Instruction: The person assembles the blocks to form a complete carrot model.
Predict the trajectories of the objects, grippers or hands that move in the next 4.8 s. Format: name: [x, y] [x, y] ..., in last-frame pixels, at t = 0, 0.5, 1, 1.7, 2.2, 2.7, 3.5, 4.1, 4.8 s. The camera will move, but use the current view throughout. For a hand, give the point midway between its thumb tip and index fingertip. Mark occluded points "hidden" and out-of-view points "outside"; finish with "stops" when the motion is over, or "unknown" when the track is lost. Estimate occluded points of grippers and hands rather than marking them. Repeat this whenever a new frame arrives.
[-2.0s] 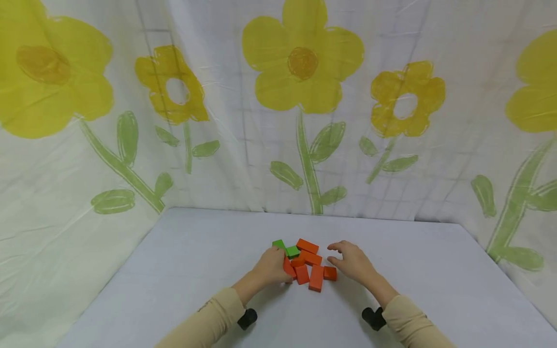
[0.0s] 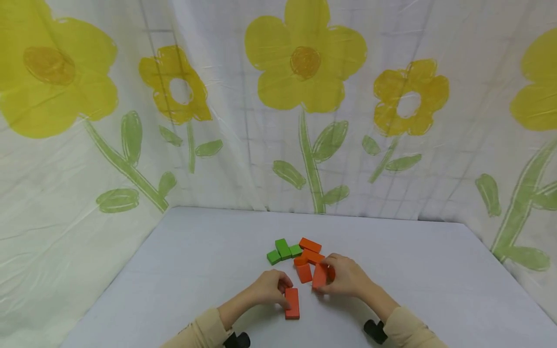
long orange block: [319, 277] [313, 301] [307, 302] stops
long orange block: [311, 245] [311, 245] [311, 245] [311, 245] [308, 245] [324, 251] [328, 271] [321, 304] [319, 297]
right hand: [315, 278] [308, 301] [302, 303] [317, 255] [312, 252] [322, 253] [327, 274] [318, 307] [324, 282]

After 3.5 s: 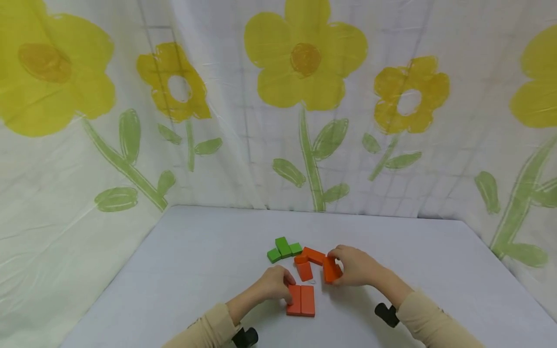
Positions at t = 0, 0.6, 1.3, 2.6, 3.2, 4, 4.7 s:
long orange block: [329, 270] [322, 302] stops
small orange square block: [338, 273] [338, 273] [333, 271] [307, 324] [301, 323] stops
small orange square block: [300, 259] [300, 259] [300, 259] [300, 259] [300, 259] [300, 260] [315, 305]
right hand: [327, 272] [319, 305] [325, 280] [301, 326] [297, 325] [299, 261] [313, 306]

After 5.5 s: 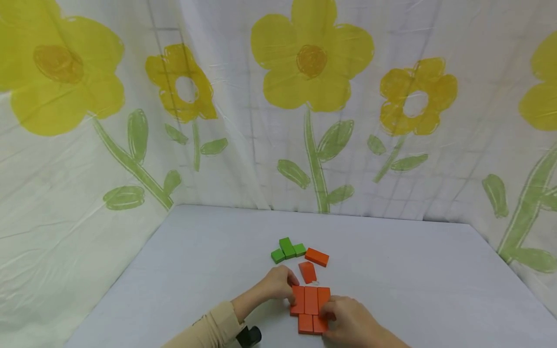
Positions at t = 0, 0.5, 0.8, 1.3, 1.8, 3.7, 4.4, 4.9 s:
long orange block: [317, 257] [317, 257] [316, 256] [321, 261] [315, 340] stops
right hand: [318, 325] [320, 268] [319, 260] [323, 268] [317, 340] unknown

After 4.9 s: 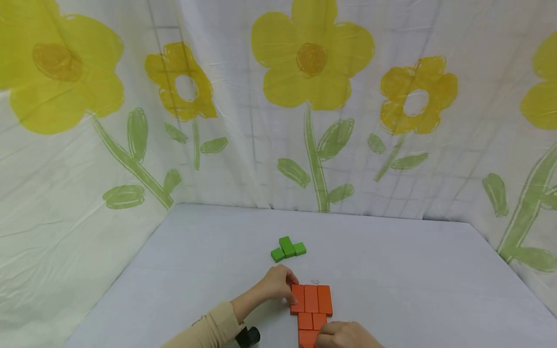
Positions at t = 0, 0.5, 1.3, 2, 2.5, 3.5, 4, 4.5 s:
long green block: [287, 246] [287, 246] [288, 248] [297, 260] [310, 271] [309, 279] stops
small green square block: [300, 248] [300, 248] [300, 248] [300, 248] [300, 248] [300, 248] [305, 253] [299, 262]
right hand: outside [316, 331] [288, 261] [304, 265] [312, 273] [307, 252] [299, 256] [297, 261]

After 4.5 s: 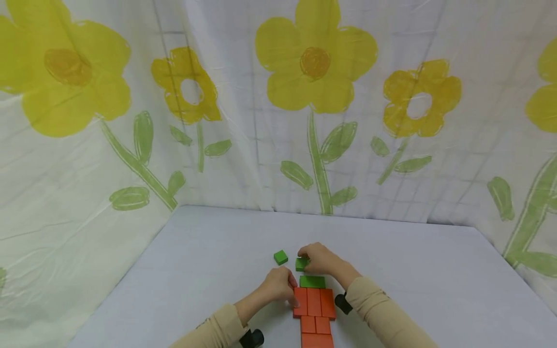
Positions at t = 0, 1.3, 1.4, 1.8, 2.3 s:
small green square block: [280, 257] [291, 256] [299, 257] [316, 257] [326, 269]
right hand: [300, 263] [293, 259] [300, 259] [312, 258] [322, 272]

